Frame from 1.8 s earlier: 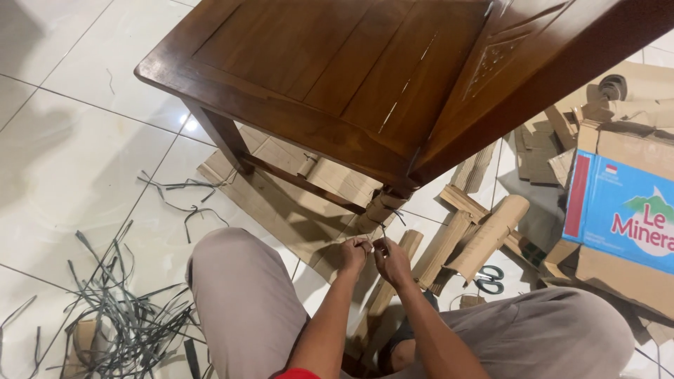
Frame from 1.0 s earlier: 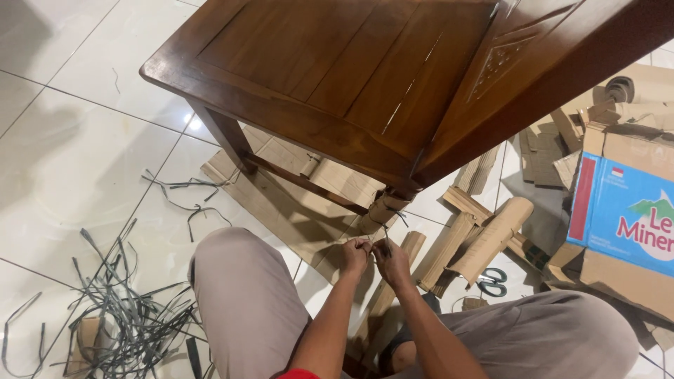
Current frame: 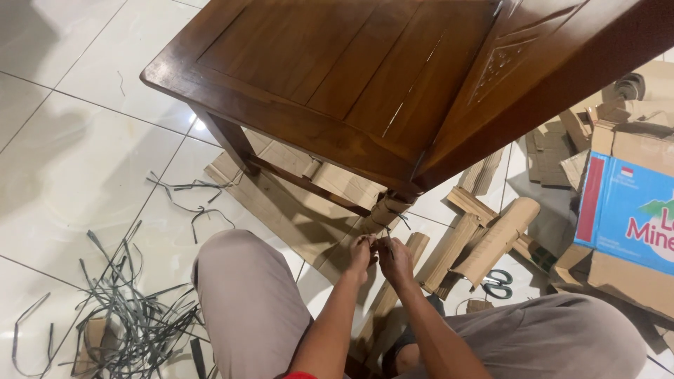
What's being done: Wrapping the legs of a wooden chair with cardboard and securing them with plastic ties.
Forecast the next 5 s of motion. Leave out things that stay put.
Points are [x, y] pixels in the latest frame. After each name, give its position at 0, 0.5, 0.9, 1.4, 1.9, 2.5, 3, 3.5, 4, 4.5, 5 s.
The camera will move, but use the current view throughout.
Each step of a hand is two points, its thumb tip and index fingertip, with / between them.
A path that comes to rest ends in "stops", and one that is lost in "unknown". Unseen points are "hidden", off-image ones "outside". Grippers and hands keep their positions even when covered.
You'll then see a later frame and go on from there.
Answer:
left hand: [370, 236]/[375, 240] [371, 241]/[378, 241] [370, 247]/[377, 237] [373, 247]/[381, 235] [375, 245]/[373, 245] [359, 241]/[362, 245] [371, 242]/[373, 246] [366, 234]/[376, 240] stops
right hand: [379, 243]/[376, 246] [378, 242]/[375, 248] [380, 242]/[375, 250] [378, 242]/[377, 251] [384, 245]/[385, 244] [389, 235]/[389, 236] [379, 233]/[378, 239] [381, 227]/[384, 231] [379, 223]/[375, 225] [381, 234]/[378, 230] [382, 232]/[378, 231]

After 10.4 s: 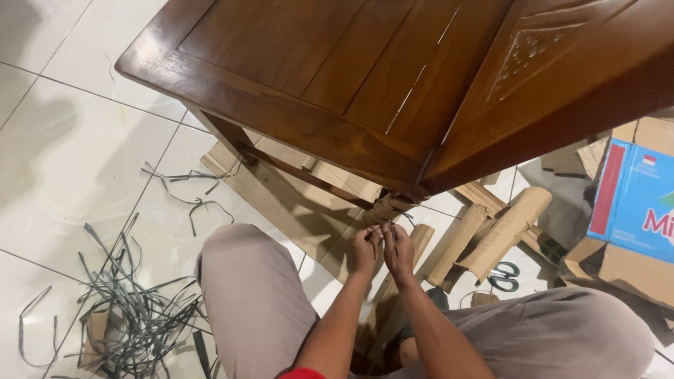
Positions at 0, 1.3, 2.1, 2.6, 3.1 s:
left hand: [377, 232]/[380, 236] [364, 228]/[366, 228] [345, 211]/[348, 212] [223, 118]/[175, 129] [191, 65]/[126, 50]
right hand: [383, 225]/[384, 237] [388, 239]/[384, 238] [423, 207]/[425, 201] [464, 179]/[521, 145] [448, 143]/[508, 136]

